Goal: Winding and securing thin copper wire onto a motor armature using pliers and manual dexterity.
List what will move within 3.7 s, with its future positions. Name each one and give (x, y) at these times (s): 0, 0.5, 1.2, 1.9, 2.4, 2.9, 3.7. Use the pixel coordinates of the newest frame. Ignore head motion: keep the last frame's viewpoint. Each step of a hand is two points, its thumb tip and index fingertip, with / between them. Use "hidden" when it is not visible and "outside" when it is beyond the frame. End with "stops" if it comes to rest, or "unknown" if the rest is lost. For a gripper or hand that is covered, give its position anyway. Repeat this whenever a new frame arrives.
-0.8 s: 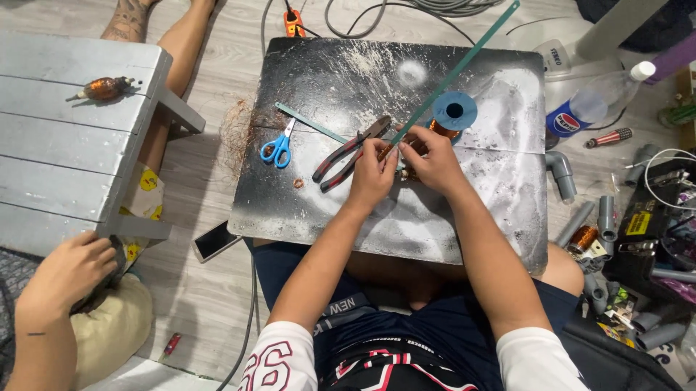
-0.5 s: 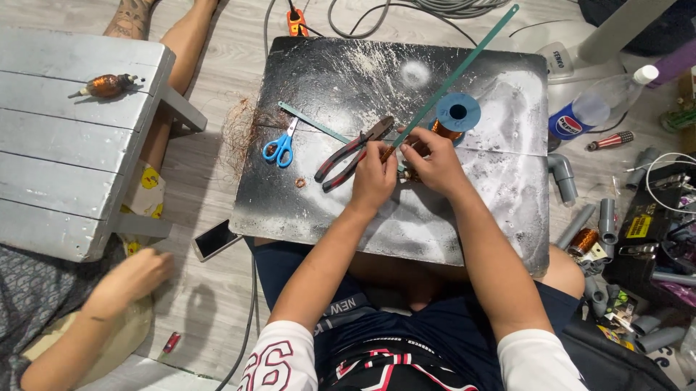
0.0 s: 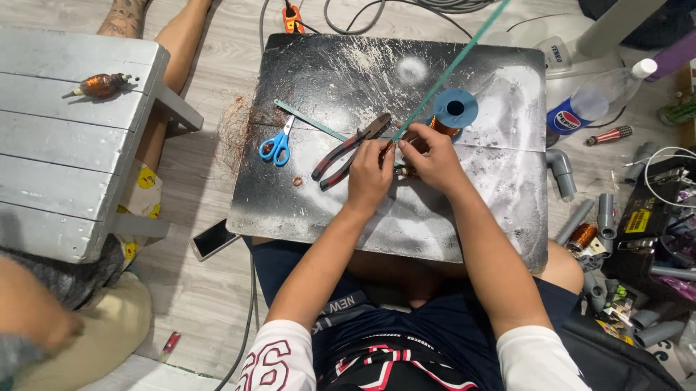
long teal hacksaw blade: (451, 67) (453, 73) (453, 72) (453, 71) (445, 68) (444, 73) (436, 68)
right hand: (400, 144)/(400, 134) (400, 145)/(399, 134) (399, 145)/(398, 128) (397, 146)/(399, 129) (397, 148)/(400, 133) (397, 149)/(401, 135) (394, 158)/(396, 140)

